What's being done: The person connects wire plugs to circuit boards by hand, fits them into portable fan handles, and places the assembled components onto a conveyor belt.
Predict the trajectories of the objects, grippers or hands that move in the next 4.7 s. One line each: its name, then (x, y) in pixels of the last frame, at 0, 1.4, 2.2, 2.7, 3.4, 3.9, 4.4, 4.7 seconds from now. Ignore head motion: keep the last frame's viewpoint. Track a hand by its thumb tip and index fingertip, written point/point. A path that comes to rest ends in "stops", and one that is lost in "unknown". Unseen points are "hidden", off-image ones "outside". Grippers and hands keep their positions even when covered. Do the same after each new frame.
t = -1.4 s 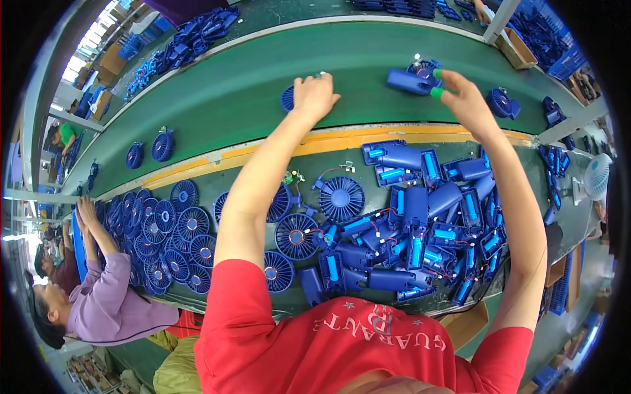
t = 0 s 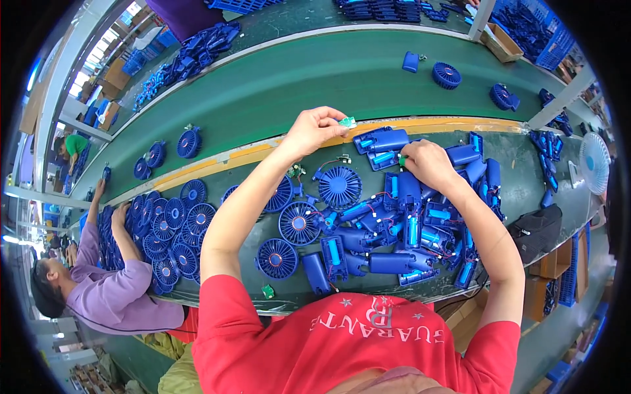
blue fan head with circuit board: hidden (343, 115) (341, 115) (342, 120) (383, 166) (365, 144) (348, 126) (339, 117)
blue fan handle with battery: (388, 140) (411, 147) (412, 150) (411, 115) (415, 162) (406, 180) (393, 176) (370, 87)
left hand: (348, 136)/(348, 128) (357, 140)/(346, 133) (367, 147)/(368, 133) (366, 149)/(369, 139) (393, 157)/(398, 145) (391, 165)/(390, 153) (392, 147)/(386, 139) (369, 73)/(364, 70)
right hand: (402, 163)/(397, 152) (427, 156)/(423, 141) (431, 141)/(426, 131) (439, 117)/(434, 108) (416, 155)/(411, 143) (408, 163)/(402, 147) (405, 138)/(399, 130) (413, 111)/(409, 99)

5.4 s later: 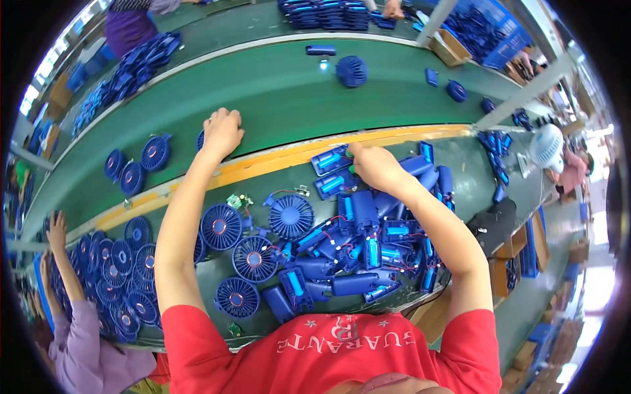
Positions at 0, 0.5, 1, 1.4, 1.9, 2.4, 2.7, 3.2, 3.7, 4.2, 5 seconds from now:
blue fan head with circuit board: (205, 141) (207, 153) (200, 159) (208, 155) (215, 161) (235, 161) (262, 163) (391, 267) (415, 279) (409, 259) (401, 230)
blue fan handle with battery: (331, 161) (341, 155) (337, 152) (330, 138) (327, 143) (333, 147) (384, 164) (418, 223) (434, 243) (430, 236) (424, 225)
left hand: (269, 130)/(260, 110) (268, 152)/(262, 136) (258, 161)/(254, 148) (258, 171)/(256, 159) (276, 176)/(271, 162) (297, 184)/(298, 170) (317, 178)/(318, 164) (368, 194)/(374, 181) (382, 203)/(386, 190) (376, 208)/(381, 196) (380, 199)/(384, 186)
right hand: (361, 169)/(361, 160) (390, 154)/(382, 144) (362, 165)/(351, 158) (370, 169)/(366, 166) (357, 165)/(355, 163) (368, 143)/(366, 142) (388, 136)/(385, 137) (395, 183)/(385, 190) (401, 204)/(393, 210) (397, 220)/(390, 224) (405, 202)/(395, 206)

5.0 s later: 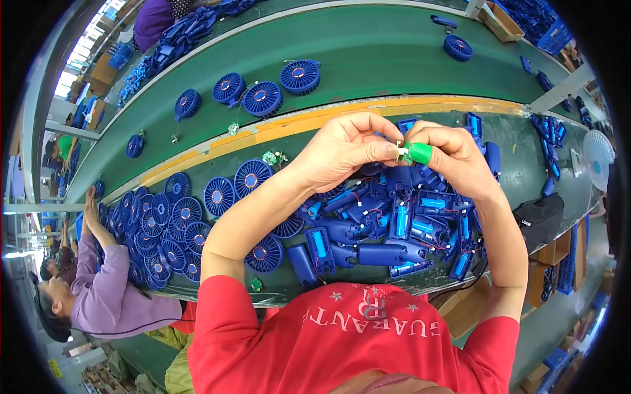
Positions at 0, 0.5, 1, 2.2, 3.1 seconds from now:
blue fan head with circuit board: (371, 167) (381, 137) (404, 48) (449, 67) (449, 67)
blue fan handle with battery: (415, 172) (418, 148) (416, 61) (428, 91) (428, 91)
blue fan head with circuit board: (300, 77) (300, 77) (316, 64) (286, 108) (333, 181)
blue fan handle with battery: (371, 142) (371, 142) (371, 142) (348, 134) (389, 178)
left hand: (392, 154)/(400, 142) (395, 134)/(400, 128) (358, 85)/(346, 67) (297, 110)/(296, 102) (355, 136)/(358, 127)
right hand: (419, 158)/(411, 164) (411, 135)/(404, 144) (442, 73)/(439, 59) (365, 124)/(370, 127) (398, 151)/(386, 150)

